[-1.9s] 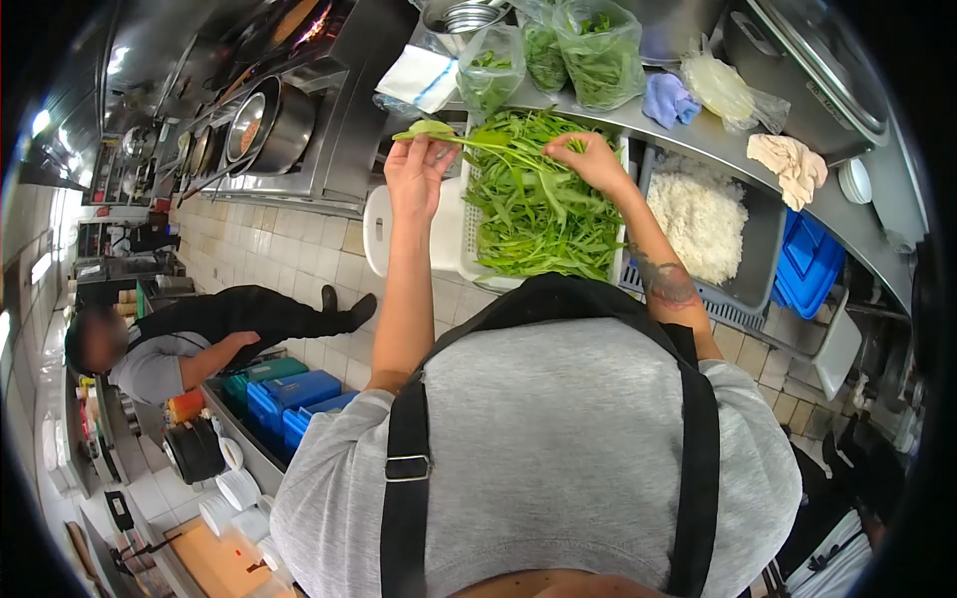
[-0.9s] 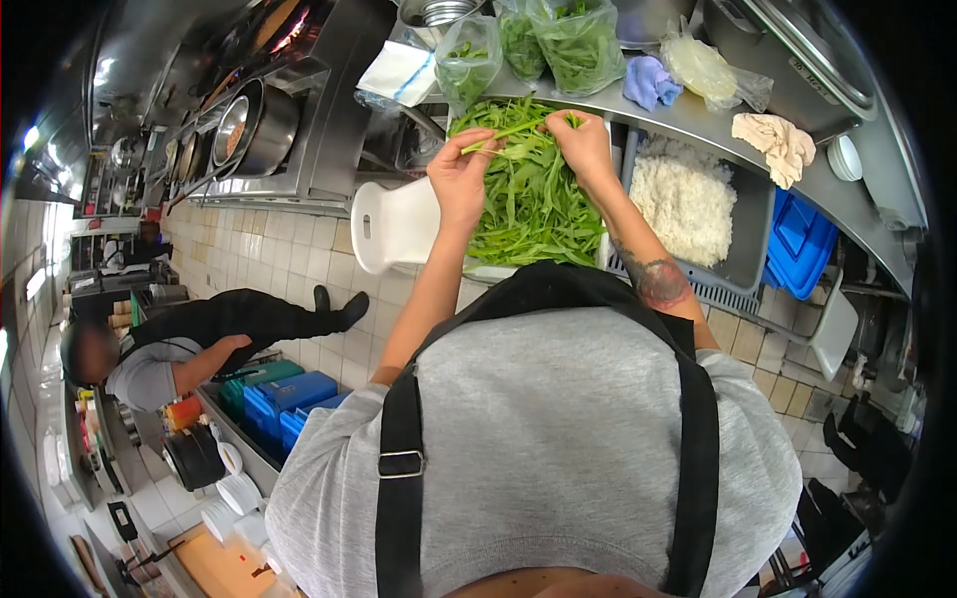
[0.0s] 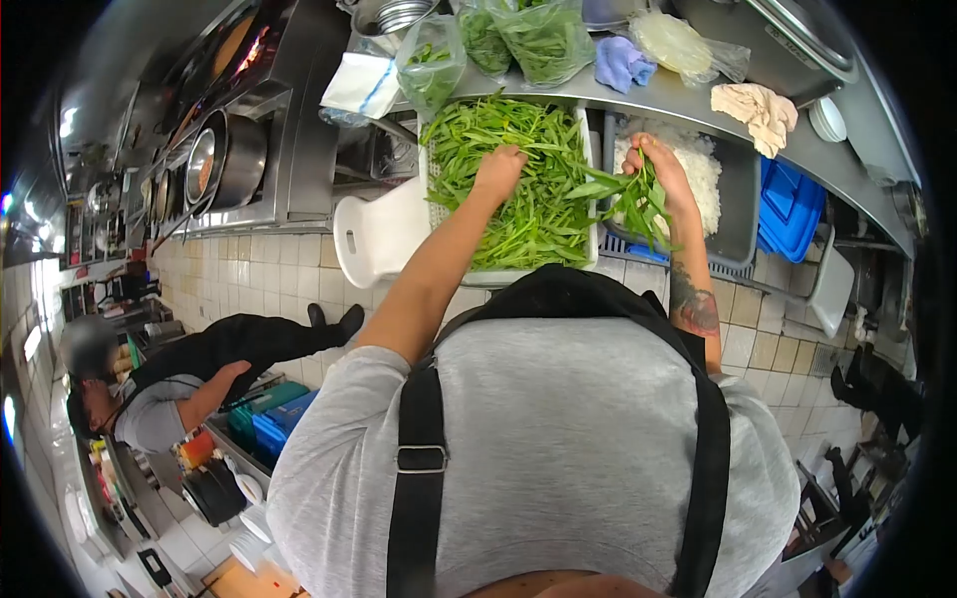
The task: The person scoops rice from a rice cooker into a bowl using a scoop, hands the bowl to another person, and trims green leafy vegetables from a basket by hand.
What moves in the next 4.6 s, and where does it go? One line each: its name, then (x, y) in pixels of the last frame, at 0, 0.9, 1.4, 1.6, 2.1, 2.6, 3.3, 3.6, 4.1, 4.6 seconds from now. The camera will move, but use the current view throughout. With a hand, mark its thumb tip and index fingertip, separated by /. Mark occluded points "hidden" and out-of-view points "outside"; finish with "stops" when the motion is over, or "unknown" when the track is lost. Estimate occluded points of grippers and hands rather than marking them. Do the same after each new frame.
bunch of leafy green tips: (636, 194) (581, 185) (581, 188) (580, 193) (592, 204) (618, 162) (575, 182) (583, 179) (657, 150) (640, 171)
few water spinach stalks: (516, 149) (463, 144) (488, 154) (499, 158) (507, 162) (484, 156) (501, 156) (512, 151) (488, 148) (475, 204)
left hand: (511, 171)/(519, 165) (410, 119)/(407, 111) (447, 124)/(445, 114) (461, 120)/(455, 118) (464, 137)/(459, 138) (428, 139)/(424, 145) (478, 134)/(470, 142) (495, 136)/(486, 142) (424, 136)/(424, 139) (456, 219)/(447, 214)
right hand: (644, 137)/(635, 146) (534, 146)/(533, 150) (527, 170)/(528, 161) (526, 174)/(528, 167) (538, 169)/(536, 152) (613, 108)/(605, 104) (527, 171)/(529, 157) (534, 154)/(535, 141) (669, 94)/(658, 99) (642, 112)/(633, 118)

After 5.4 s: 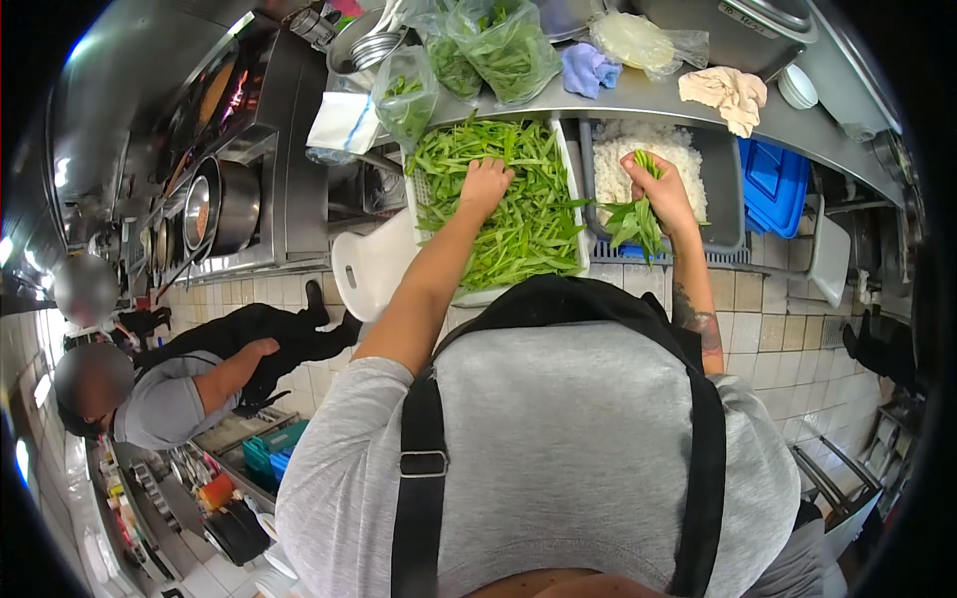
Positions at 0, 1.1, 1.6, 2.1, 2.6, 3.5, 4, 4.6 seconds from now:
bunch of leafy green tips: (637, 212) (565, 195) (560, 202) (546, 189) (540, 190) (587, 193) (568, 201) (546, 226)
water spinach stalk: hidden (457, 172) (478, 175) (488, 161) (497, 161) hidden hidden hidden
left hand: (496, 184)/(503, 177) (416, 151)/(425, 150) (441, 151)/(446, 148) (458, 150)/(461, 152) (480, 156)/(480, 153) (476, 240)/(480, 235) (451, 222)/(448, 228) (474, 233)/(463, 231)
right hand: (626, 162)/(623, 164) (526, 171)/(529, 156) (509, 188)/(509, 179) (524, 147)/(520, 156) (512, 164)/(516, 169) (591, 142)/(583, 149) (552, 156)/(549, 164) (511, 202)/(512, 194)

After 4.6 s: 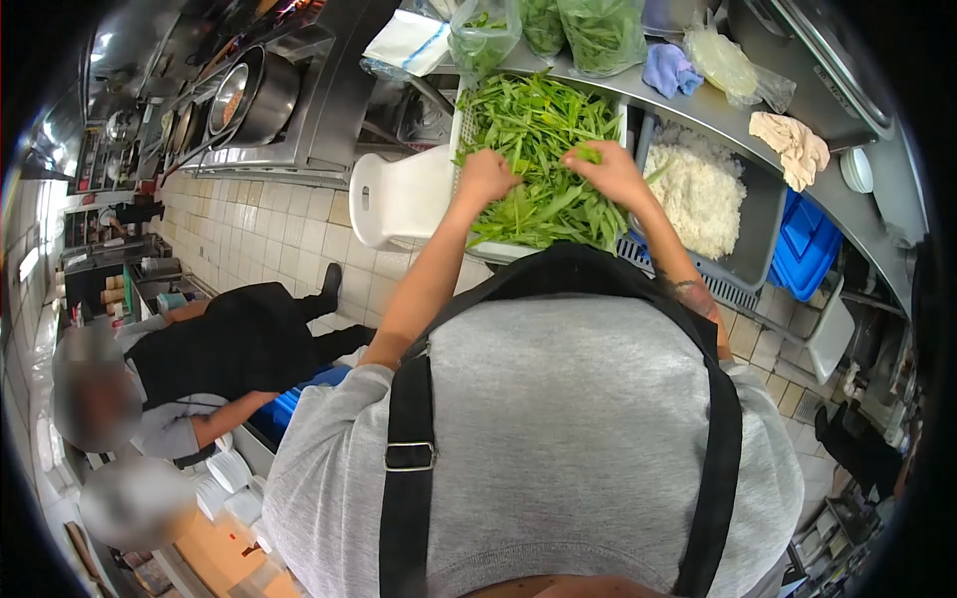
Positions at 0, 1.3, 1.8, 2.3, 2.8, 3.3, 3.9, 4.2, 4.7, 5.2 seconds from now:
bunch of leafy green tips: (594, 197) (598, 207) (594, 213) (589, 207) (581, 190) (571, 180) (614, 159) (605, 169) (632, 156) (633, 167)
handful of leafy water spinach stalks: hidden (519, 173) (481, 148) (464, 109) (531, 111) (518, 112) (488, 98) (498, 99) (494, 104) (532, 122)
left hand: (515, 184)/(504, 178) (533, 178)/(531, 187) (503, 148)/(501, 148) (470, 113)/(478, 116) (541, 140)/(524, 113) (512, 131)/(514, 128) (520, 146)/(502, 120) (522, 148)/(507, 118) (522, 146)/(511, 127) (543, 153)/(547, 138)
right hand: (567, 162)/(569, 156) (575, 213)/(565, 200) (570, 207)/(563, 188) (572, 198)/(566, 180) (547, 153)/(555, 147) (561, 136)/(561, 133) (577, 153)/(571, 137) (572, 169)/(566, 156) (633, 103)/(625, 105) (581, 161)/(573, 145)

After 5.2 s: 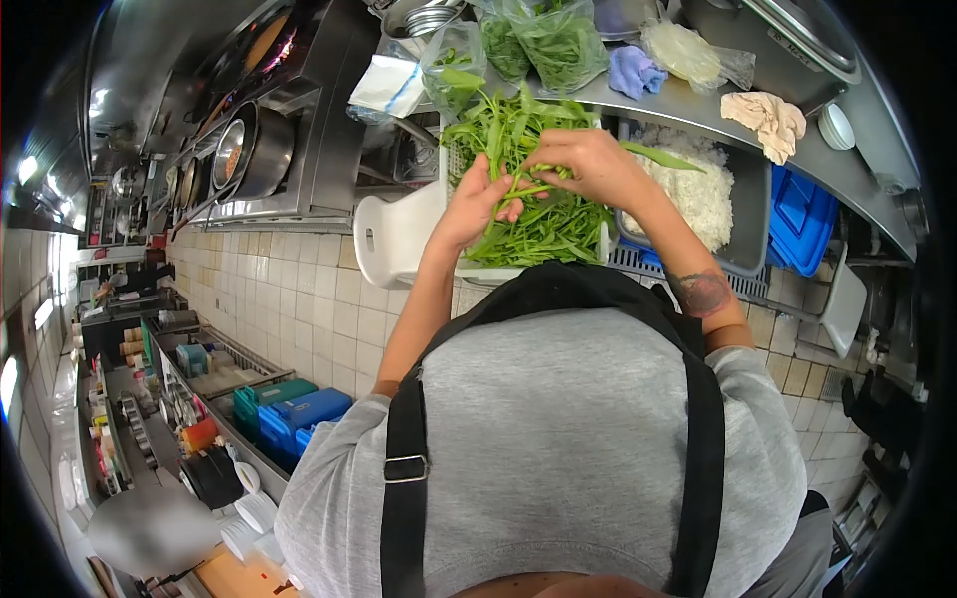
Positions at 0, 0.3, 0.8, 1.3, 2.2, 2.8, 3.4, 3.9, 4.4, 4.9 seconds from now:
bunch of leafy green tips: (595, 172) (594, 172) (595, 184) (603, 170) (599, 195) (694, 174) (687, 222) (683, 233) (633, 213) (575, 195)
handful of leafy water spinach stalks: (496, 147) (503, 144) (502, 140) (521, 143) (542, 200) hidden hidden hidden hidden hidden
water spinach stalk: hidden hidden hidden hidden hidden hidden hidden (528, 142) (448, 131) (509, 147)
left hand: (512, 174)/(514, 160) (520, 177)/(521, 158) (524, 172)/(511, 163) (537, 181)/(528, 168) (559, 230)/(549, 217) (517, 244)/(515, 216) (526, 180)/(530, 170) (527, 155)/(528, 151) (401, 114)/(403, 122) (486, 121)/(480, 127)
right hand: (546, 176)/(536, 162) (541, 185)/(532, 171) (556, 195)/(548, 182) (611, 121)/(601, 121) (575, 215)/(568, 203) (732, 141)/(718, 136) (712, 175)/(701, 171) (699, 185)/(693, 182) (627, 165)/(621, 164) (533, 159)/(540, 149)

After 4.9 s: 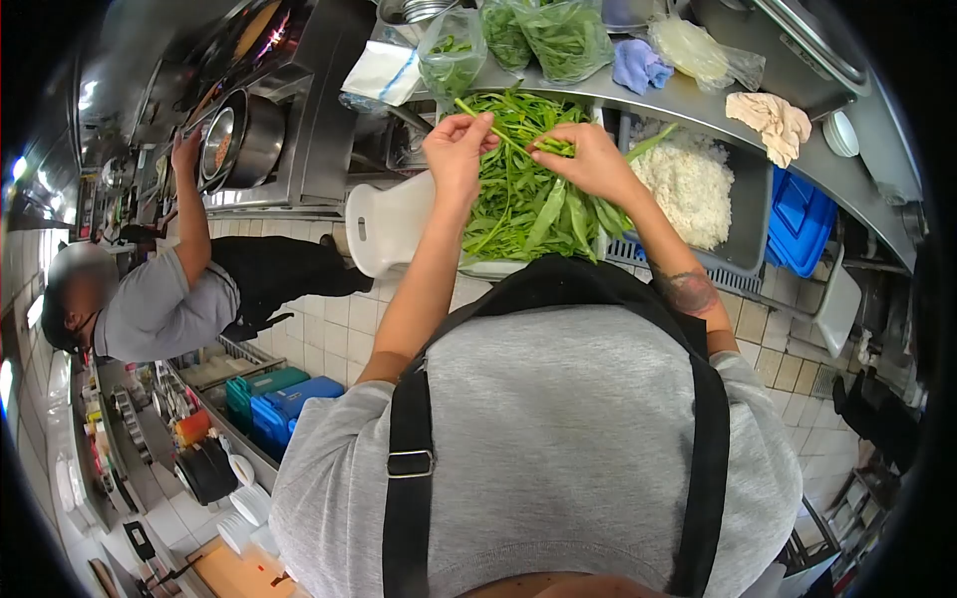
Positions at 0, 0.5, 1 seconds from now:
bunch of leafy green tips: (579, 194) (561, 184) (638, 201)
left hand: (487, 114)/(480, 121) (495, 131)/(492, 137) (522, 213)/(495, 179)
right hand: (536, 157)/(543, 145) (558, 133)/(552, 136) (635, 154)/(630, 155)

